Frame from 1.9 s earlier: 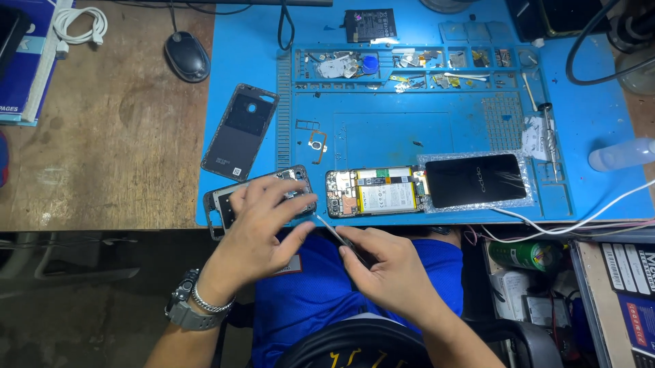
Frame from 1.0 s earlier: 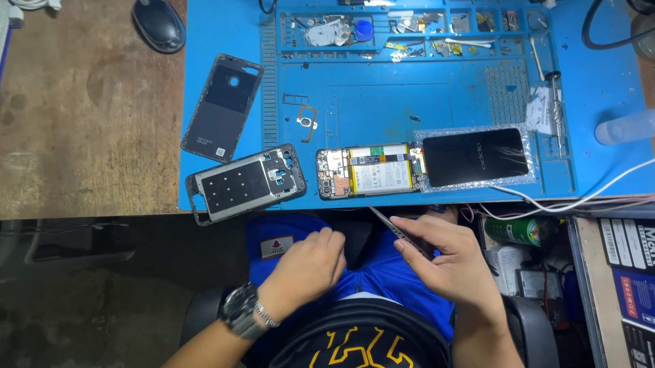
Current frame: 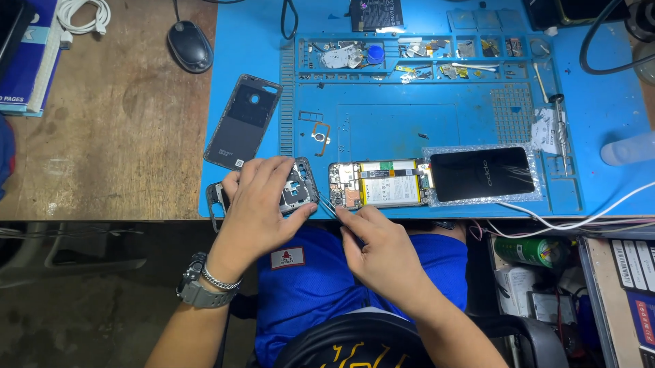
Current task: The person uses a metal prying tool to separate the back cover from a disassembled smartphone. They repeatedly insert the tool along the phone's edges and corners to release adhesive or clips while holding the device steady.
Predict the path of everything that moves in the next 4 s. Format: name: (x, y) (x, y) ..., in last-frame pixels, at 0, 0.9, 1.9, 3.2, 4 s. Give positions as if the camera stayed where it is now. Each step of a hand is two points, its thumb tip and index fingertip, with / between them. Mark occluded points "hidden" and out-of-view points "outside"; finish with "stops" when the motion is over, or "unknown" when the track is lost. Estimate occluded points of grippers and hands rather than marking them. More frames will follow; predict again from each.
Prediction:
metal tweezers (prying tool): (336, 215) (333, 209) (327, 209) (337, 215) (323, 206)
left hand: (311, 208)/(296, 162) (316, 207)/(299, 166) (316, 208)/(309, 179) (313, 216)/(310, 194) (311, 214)/(312, 198)
right hand: (345, 229)/(332, 216) (342, 227)/(332, 206) (334, 235)/(328, 207) (346, 235)/(331, 220) (329, 237)/(324, 206)

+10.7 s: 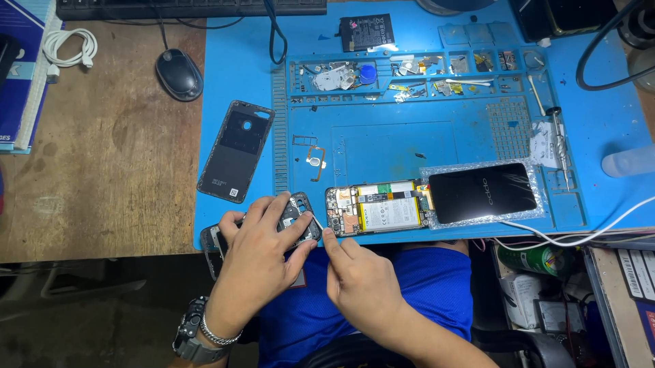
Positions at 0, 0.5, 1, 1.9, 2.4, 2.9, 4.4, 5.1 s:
right hand: (334, 259)/(324, 229) (334, 262)/(324, 229) (338, 246)/(324, 223) (338, 248)/(323, 224) (338, 253)/(324, 225) (336, 247)/(325, 218) stops

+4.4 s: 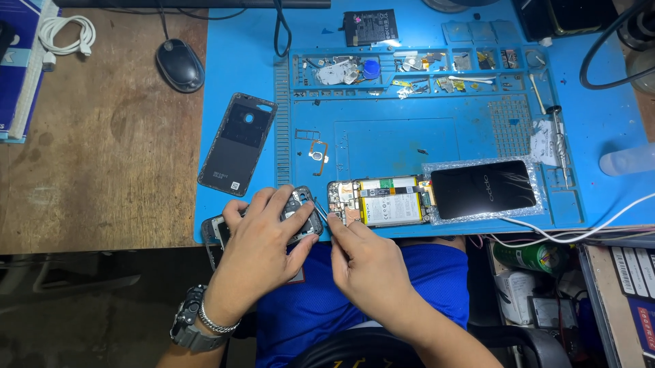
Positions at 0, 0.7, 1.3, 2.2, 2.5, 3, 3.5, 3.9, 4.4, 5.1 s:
metal tweezers (prying tool): (324, 215) (321, 212) (324, 216) (321, 214) (319, 205) (321, 209) (327, 228) stops
left hand: (314, 238)/(311, 207) (314, 238)/(310, 205) (314, 239)/(313, 209) (313, 239)/(312, 206) (313, 240)/(312, 208) (314, 238)/(312, 206) (304, 258)/(306, 214) stops
right hand: (334, 241)/(327, 216) (335, 240)/(323, 214) (338, 244)/(325, 217) (332, 245)/(323, 214) (330, 235)/(320, 205) (334, 236)/(322, 209) (340, 253)/(331, 227) (339, 252)/(327, 227) (330, 261)/(324, 227) (340, 252)/(327, 225)

